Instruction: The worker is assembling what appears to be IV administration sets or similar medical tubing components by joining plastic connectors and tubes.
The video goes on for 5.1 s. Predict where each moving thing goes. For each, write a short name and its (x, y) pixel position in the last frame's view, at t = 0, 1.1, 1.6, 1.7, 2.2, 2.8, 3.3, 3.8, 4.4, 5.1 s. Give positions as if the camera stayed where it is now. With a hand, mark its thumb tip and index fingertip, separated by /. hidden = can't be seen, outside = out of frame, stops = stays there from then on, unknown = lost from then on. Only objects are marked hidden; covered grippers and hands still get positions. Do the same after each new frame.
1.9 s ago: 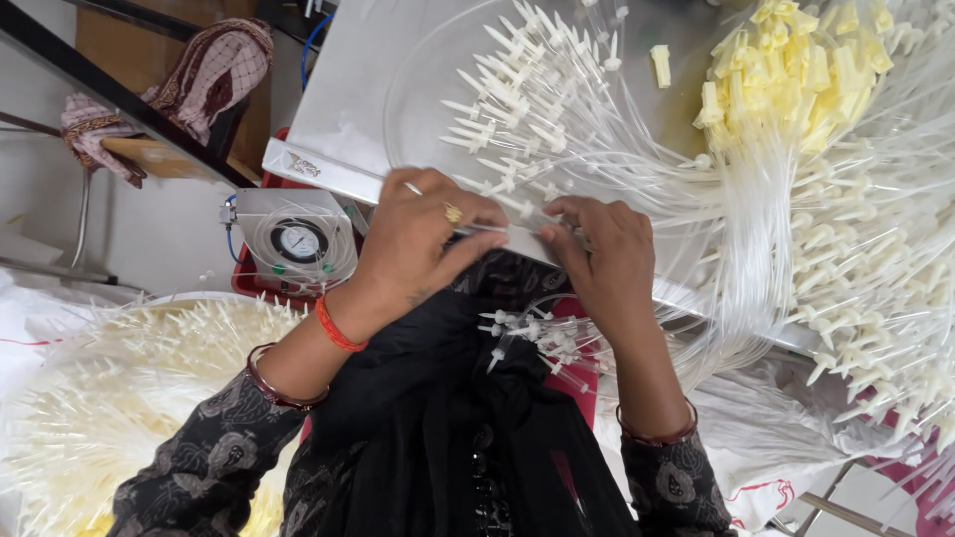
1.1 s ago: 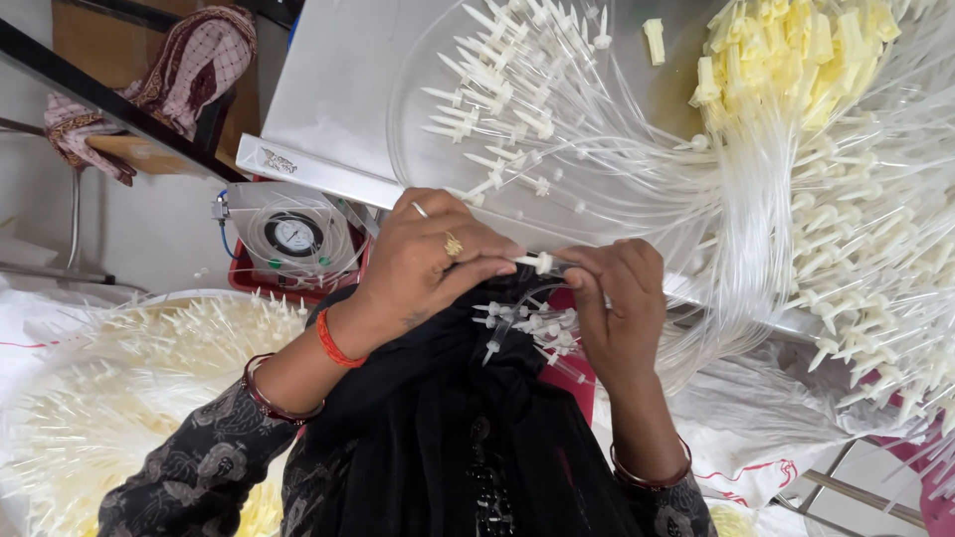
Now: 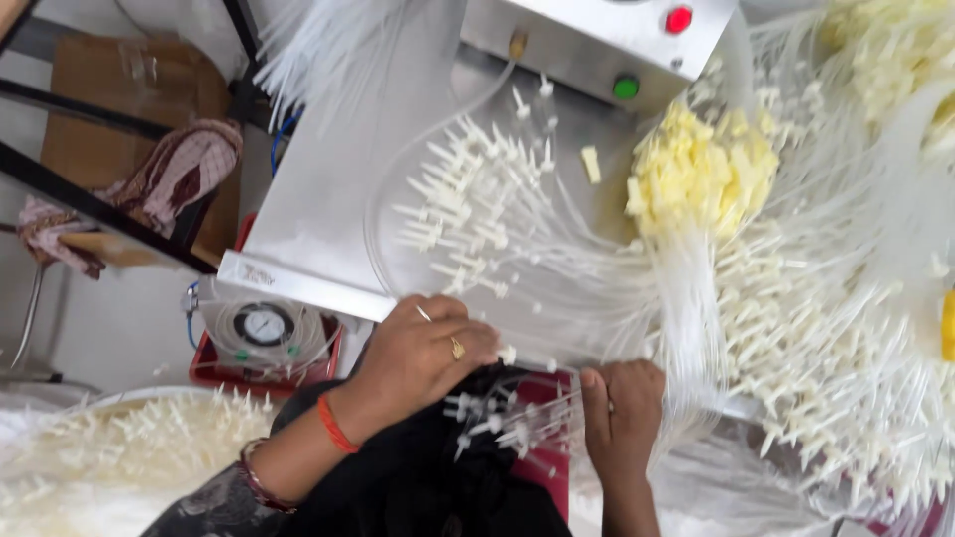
clear air test hose: (380, 186) (392, 198) (360, 196) (361, 195) (362, 202) (359, 195) (363, 194) (401, 204) (373, 195) (373, 189)
IV set with white spike: hidden (461, 283) (503, 314) (503, 336) (492, 353) (501, 353) (503, 353) (487, 362) hidden hidden
IV set with white spike: hidden hidden (425, 283) (425, 283) (425, 283) (425, 283) (425, 283) (425, 283) (493, 342) (501, 359)
left hand: (490, 359)/(490, 345) (480, 364)/(478, 359) (455, 346)/(450, 321) (453, 335)/(450, 315) (470, 361)/(471, 351) (480, 354)/(480, 342) (483, 354)/(481, 341) (457, 363)/(470, 358) (460, 338)/(462, 320) (488, 353)/(488, 345)
right hand: (580, 368)/(587, 376) (567, 306)/(567, 299) (507, 327)/(514, 314) (516, 343)/(522, 323) (527, 369)/(537, 350) (584, 386)/(575, 360) (583, 382)/(573, 361) (544, 293)/(553, 277) (522, 347)/(531, 320) (581, 375)/(586, 383)

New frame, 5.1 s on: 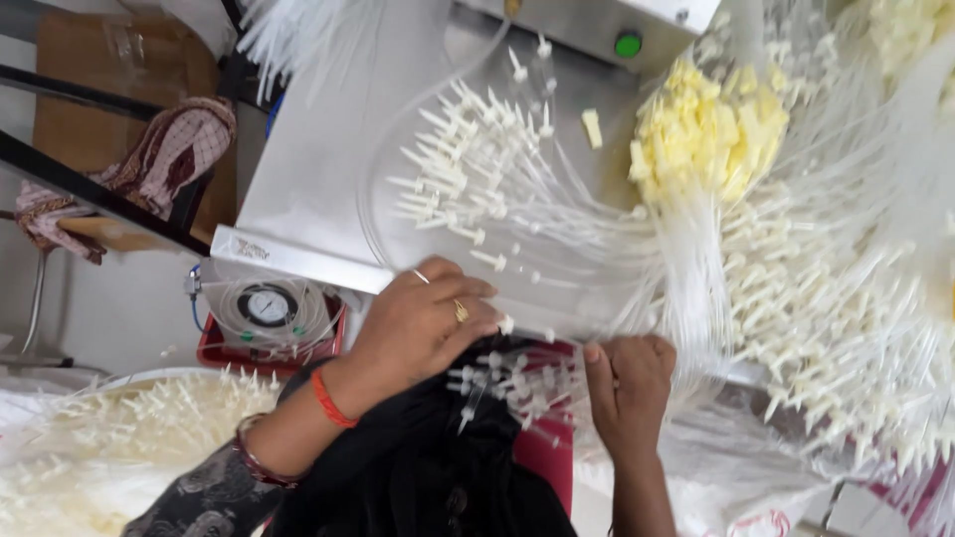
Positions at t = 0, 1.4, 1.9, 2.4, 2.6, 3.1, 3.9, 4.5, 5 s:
clear air test hose: (370, 157) (412, 184) (366, 172) (372, 171) (367, 166) (361, 161) (407, 172) (364, 171) (381, 167)
IV set with white spike: (510, 325) (497, 363) hidden hidden hidden hidden hidden hidden hidden
IV set with white spike: (500, 263) (500, 263) (523, 321) (510, 329) (513, 324) (523, 327) (505, 333) hidden hidden
IV set with white spike: hidden hidden (461, 244) (461, 244) (461, 244) (461, 244) (461, 244) (490, 332) (501, 348)
left hand: (493, 324)/(494, 316) (489, 358)/(483, 352) (477, 318)/(476, 298) (495, 337)/(497, 326) (497, 327)/(493, 319) (509, 334)/(504, 323) (494, 336)/(485, 330) (476, 324)/(475, 304) (493, 341)/(492, 329)
right hand: (587, 345)/(593, 353) (533, 262)/(538, 256) (516, 322)/(523, 302) (542, 341)/(559, 319) (576, 336)/(593, 348) (588, 334)/(581, 312) (513, 249)/(522, 233) (516, 326)/(516, 303) (520, 338)/(526, 322)

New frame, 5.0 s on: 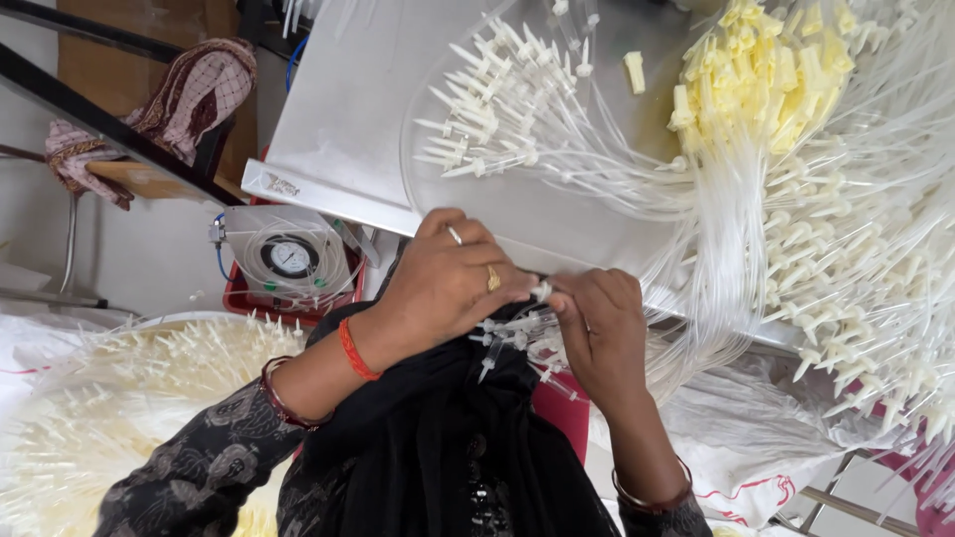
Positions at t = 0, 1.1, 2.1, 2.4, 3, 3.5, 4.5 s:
clear air test hose: (410, 101) (411, 109) (433, 116) (440, 112) (418, 108) (407, 97) (406, 87)
IV set with white spike: (543, 289) (571, 275) (526, 304) (537, 315) hidden hidden hidden
IV set with white spike: hidden hidden hidden (552, 233) (607, 163) (551, 277) (545, 289)
bundle of white-spiked IV sets: (548, 131) (548, 131) (543, 198) (553, 173) stops
left hand: (522, 292)/(522, 281) (539, 281)/(536, 274) (526, 311)/(513, 304) (530, 322)/(518, 311) (498, 341)/(477, 320) (508, 282)/(506, 259) (529, 293)/(528, 276)
right hand: (550, 292)/(555, 276) (645, 304)/(636, 284) (555, 242)/(565, 167) (579, 216)/(576, 177) (603, 164)/(603, 102) (560, 282)/(560, 262) (616, 319)/(614, 304)

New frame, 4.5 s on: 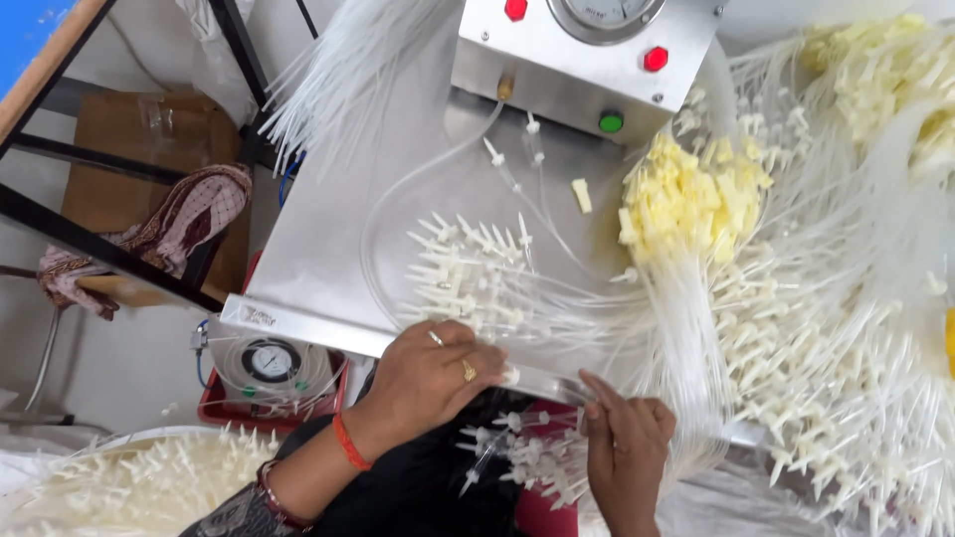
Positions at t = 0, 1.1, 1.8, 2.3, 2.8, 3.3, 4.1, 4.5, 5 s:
clear air test hose: (380, 201) (410, 201) (378, 209) (376, 198) (375, 202) (380, 199) (395, 216) (359, 211) (365, 220)
IV set with white spike: hidden hidden (515, 355) (510, 369) (508, 362) (512, 358) (488, 375) (480, 364) hidden
IV set with white spike: hidden hidden hidden hidden hidden hidden hidden (495, 325) (490, 368)
left hand: (498, 381)/(496, 364) (495, 392)/(494, 382) (476, 357)/(476, 340) (494, 379)/(497, 367) (493, 365)/(493, 352) (499, 362)/(497, 352) (478, 381)/(468, 376) (468, 376)/(468, 347) (455, 377)/(455, 351)
right hand: (586, 402)/(583, 386) (546, 310)/(556, 287) (514, 360)/(518, 338) (513, 375)/(521, 357) (588, 376)/(582, 363) (593, 373)/(582, 358) (487, 317)/(500, 311) (489, 327)/(493, 288) (505, 384)/(511, 356)

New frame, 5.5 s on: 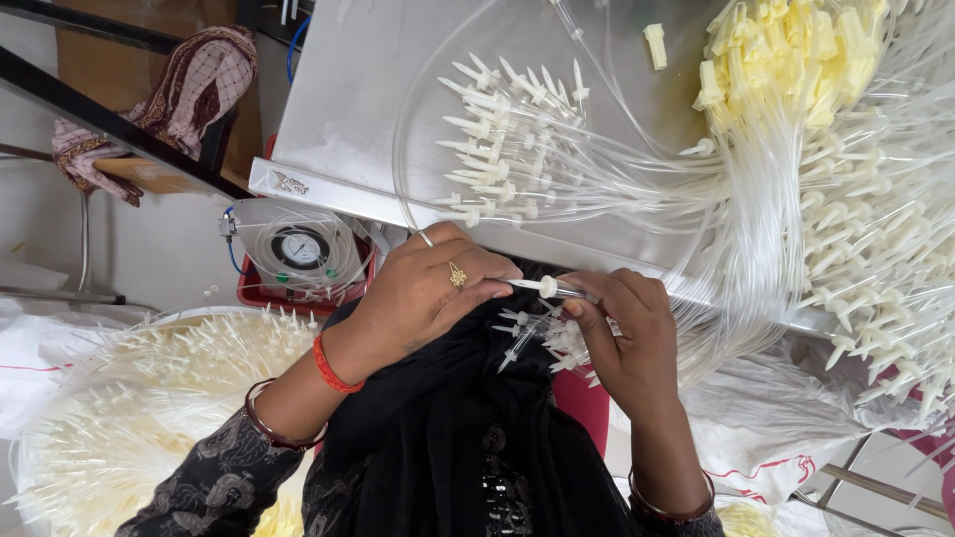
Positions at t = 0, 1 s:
clear air test hose: (409, 94) (380, 78)
IV set with white spike: (549, 286) (535, 260)
left hand: (507, 296)/(510, 272) (518, 269)/(514, 255)
right hand: (564, 300)/(566, 276) (628, 295)/(630, 306)

